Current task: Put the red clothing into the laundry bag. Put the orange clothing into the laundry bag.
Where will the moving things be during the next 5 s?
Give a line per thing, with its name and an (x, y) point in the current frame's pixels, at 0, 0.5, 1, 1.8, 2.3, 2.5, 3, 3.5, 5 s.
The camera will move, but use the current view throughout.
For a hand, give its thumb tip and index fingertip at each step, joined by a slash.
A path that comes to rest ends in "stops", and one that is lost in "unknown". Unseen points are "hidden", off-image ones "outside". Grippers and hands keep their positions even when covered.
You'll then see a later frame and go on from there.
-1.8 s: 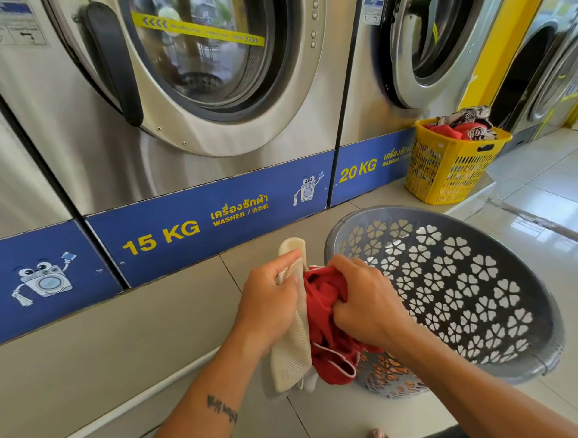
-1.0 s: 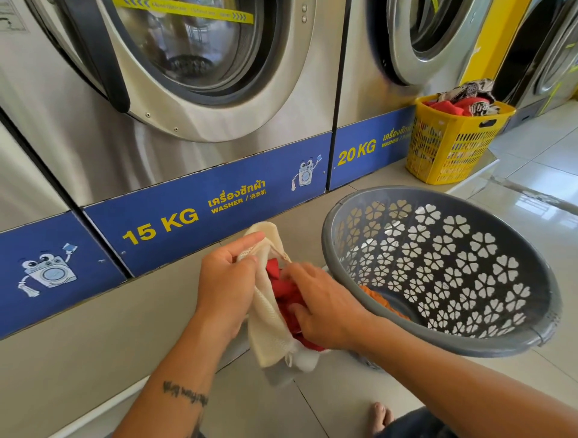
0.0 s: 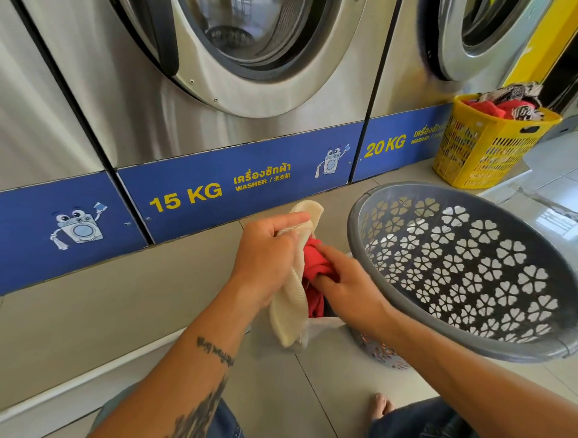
cream mesh laundry bag: (291, 307) (267, 294) (319, 309) (329, 312) (319, 311) (321, 310) (320, 304) (288, 314) (289, 321)
red garment: (316, 275) (287, 268) (344, 286) (348, 290) (340, 292) (342, 290) (350, 275) hidden hidden
orange garment: (405, 289) (405, 289) (405, 289) (394, 309) (398, 314) (396, 296) (427, 222) (349, 284) (342, 326)
left hand: (299, 230)/(314, 210) (254, 220)/(264, 197) (312, 242)/(326, 221) (318, 264)/(332, 247) (313, 261)/(327, 250) (315, 259)/(332, 246) (314, 211)/(327, 191) (310, 220)/(324, 195) (314, 219)/(328, 201)
right hand: (310, 274)/(303, 243) (297, 298)/(292, 283) (401, 248)/(390, 230) (376, 343)/(358, 294) (373, 312)/(372, 313) (388, 289)/(390, 292) (437, 222)/(421, 211) (346, 284)/(334, 259) (325, 278)/(339, 264)

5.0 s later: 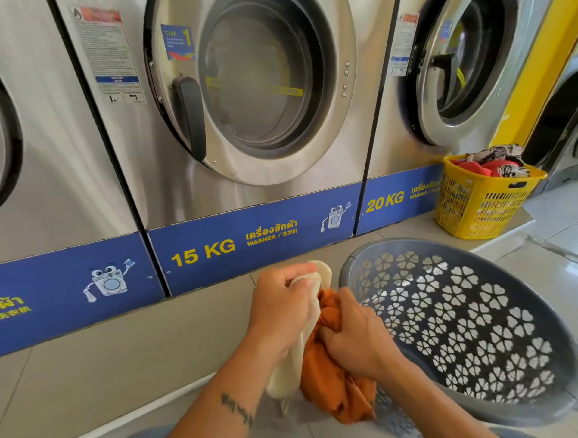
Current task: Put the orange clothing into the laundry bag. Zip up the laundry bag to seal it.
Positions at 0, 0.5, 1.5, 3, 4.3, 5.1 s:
cream mesh laundry bag: (287, 366) (293, 335) (299, 380) outside outside outside
orange garment: (332, 370) (308, 360) (322, 365) (264, 394) outside hidden
left hand: (309, 274)/(320, 258) (301, 270)/(313, 257) (298, 313)/(304, 294) (228, 386)/(241, 369) (261, 390)/(269, 390) (250, 391)/(240, 388)
right hand: (322, 327)/(334, 314) (299, 366)/(276, 312) (322, 358)/(317, 325) (252, 436)/(236, 437) (286, 383)/(281, 391) (299, 416)/(294, 427)

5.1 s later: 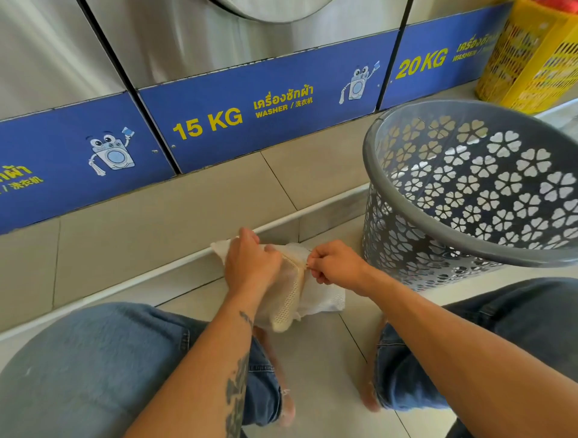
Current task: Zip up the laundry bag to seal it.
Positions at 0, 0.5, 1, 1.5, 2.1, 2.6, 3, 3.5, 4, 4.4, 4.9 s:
cream mesh laundry bag: (294, 294) (301, 307) (287, 259) (312, 274) (306, 317) (303, 290) (311, 281) (311, 280) (308, 277) stops
left hand: (270, 245)/(260, 244) (294, 265)/(297, 255) (296, 264)/(297, 255) (309, 278)/(316, 268) (310, 276)/(311, 290) (300, 269)/(300, 263) (309, 296)/(317, 265) (306, 298)/(309, 264) (308, 280)/(300, 262) (307, 280)/(299, 266) (304, 274)/(306, 274)
right hand: (316, 264)/(312, 272) (318, 275)/(312, 279) (314, 256)/(306, 260) (328, 281)/(324, 273) (319, 293)/(317, 276) (316, 292)/(312, 289) (317, 285)/(315, 284) (313, 284)/(314, 286) (320, 292)/(313, 289) (312, 291)/(304, 289) (313, 289)/(308, 289)

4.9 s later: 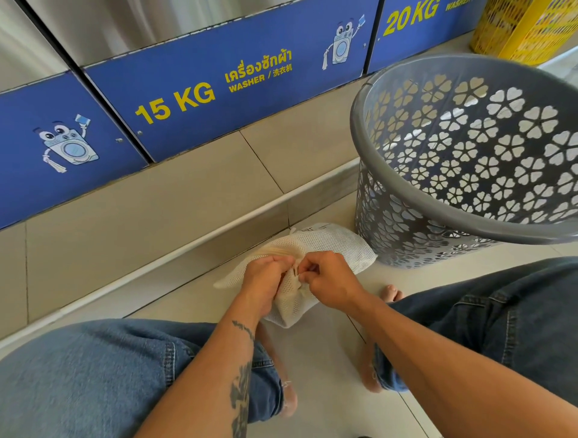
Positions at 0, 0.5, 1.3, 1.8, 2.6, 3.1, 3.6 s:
cream mesh laundry bag: (296, 266) (302, 268) (300, 266) (298, 264) (301, 261) (315, 257) (260, 247)
left hand: (295, 264)/(297, 264) (296, 286)/(298, 273) (288, 282)/(293, 275) (286, 280)/(290, 274) (280, 275)/(286, 266) (304, 213)/(312, 217) (233, 149)/(251, 155)
right hand: (306, 279)/(300, 280) (309, 284)/(303, 283) (294, 303)/(293, 283) (293, 305)/(296, 292) (295, 287)/(301, 297) (349, 279)/(349, 251) (332, 243)/(333, 238)

